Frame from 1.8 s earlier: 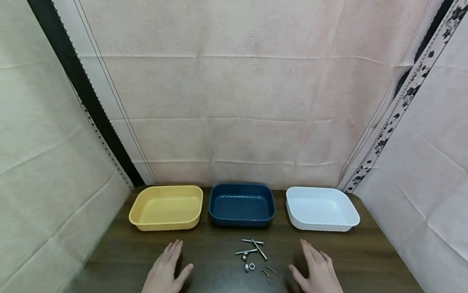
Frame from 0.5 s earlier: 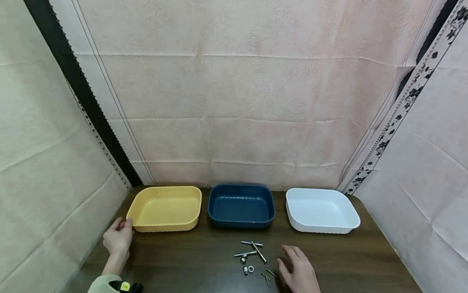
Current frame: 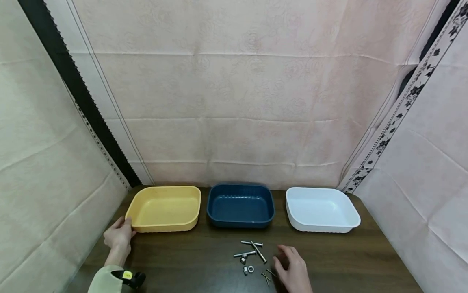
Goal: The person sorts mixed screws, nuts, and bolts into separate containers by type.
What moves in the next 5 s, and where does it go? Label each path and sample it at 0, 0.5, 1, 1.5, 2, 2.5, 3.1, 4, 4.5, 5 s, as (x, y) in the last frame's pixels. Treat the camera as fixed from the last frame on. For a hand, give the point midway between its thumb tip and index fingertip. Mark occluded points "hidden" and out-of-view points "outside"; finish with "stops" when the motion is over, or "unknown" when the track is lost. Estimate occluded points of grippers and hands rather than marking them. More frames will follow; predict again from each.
long silver bolt: (259, 251) (259, 251) (258, 251) (258, 251) (258, 250) (259, 252) (257, 246) (236, 230) (220, 222) (204, 215)
right hand: (274, 253) (266, 252) (260, 252) (260, 253) (258, 255) (259, 255) (258, 249) (236, 233) (221, 225) (204, 217)

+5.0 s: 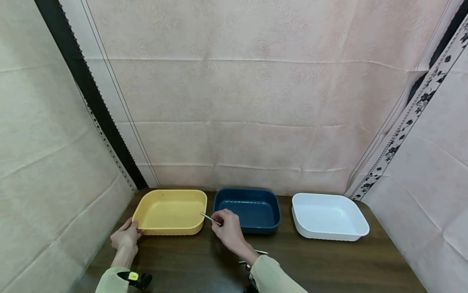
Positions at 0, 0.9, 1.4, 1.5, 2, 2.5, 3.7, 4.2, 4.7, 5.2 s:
long silver bolt: (211, 219) (195, 215) (188, 215) (187, 215) (183, 226) hidden hidden hidden hidden hidden
right hand: (210, 221) (194, 217) (188, 218) (187, 218) (184, 217) (197, 217) (232, 234) (245, 240) (259, 247) (264, 249)

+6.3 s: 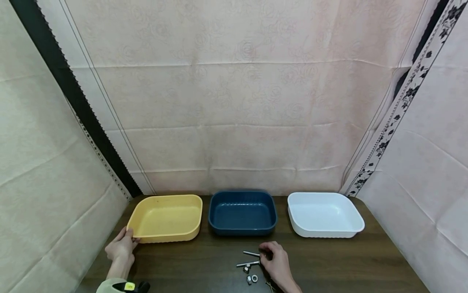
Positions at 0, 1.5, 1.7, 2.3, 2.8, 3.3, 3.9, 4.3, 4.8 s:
long silver bolt: (253, 254) (255, 254) (254, 252) (245, 248) (234, 240) (219, 235) (205, 232) (195, 229) (187, 225)
right hand: (259, 251) (256, 255) (256, 253) (249, 248) (238, 242) (224, 237) (211, 233) (201, 230) (191, 227)

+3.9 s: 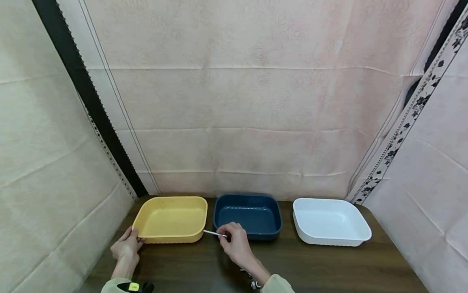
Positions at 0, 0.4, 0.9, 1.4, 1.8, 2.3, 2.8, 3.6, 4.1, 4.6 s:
long silver bolt: (215, 234) (205, 231) (196, 227) (189, 227) (172, 228) (150, 229) stops
right hand: (217, 235) (206, 231) (197, 228) (191, 228) (187, 230) (196, 227) (206, 232) (227, 240) (235, 244) (241, 247)

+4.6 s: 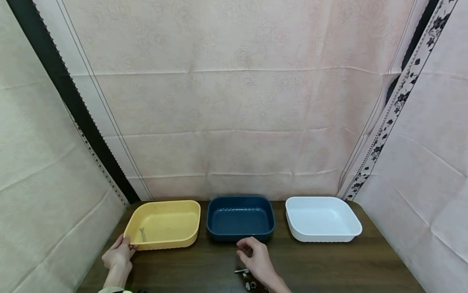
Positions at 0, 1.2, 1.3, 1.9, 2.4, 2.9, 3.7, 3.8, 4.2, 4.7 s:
long silver bolt: (242, 271) (242, 271) (242, 271) (245, 269) (246, 269) (246, 269) (240, 256) (237, 254) (224, 247) (213, 240)
right hand: (235, 248) (247, 263) (247, 263) (246, 266) (245, 269) (245, 270) (240, 258) (238, 255) (225, 248) (214, 242)

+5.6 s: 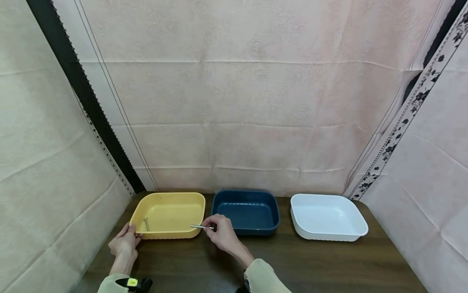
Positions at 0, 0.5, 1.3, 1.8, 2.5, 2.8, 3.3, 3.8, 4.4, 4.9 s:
long silver bolt: (202, 227) (192, 221) (184, 220) (186, 223) (188, 229) hidden hidden hidden hidden hidden
left hand: (129, 224) (129, 224) (129, 224) (129, 224) (130, 224) (129, 223) (129, 224) (126, 225) (146, 221) (185, 223)
right hand: (202, 228) (192, 223) (184, 221) (180, 219) (209, 218) (223, 223) (242, 230) (257, 234) (265, 239) (268, 244)

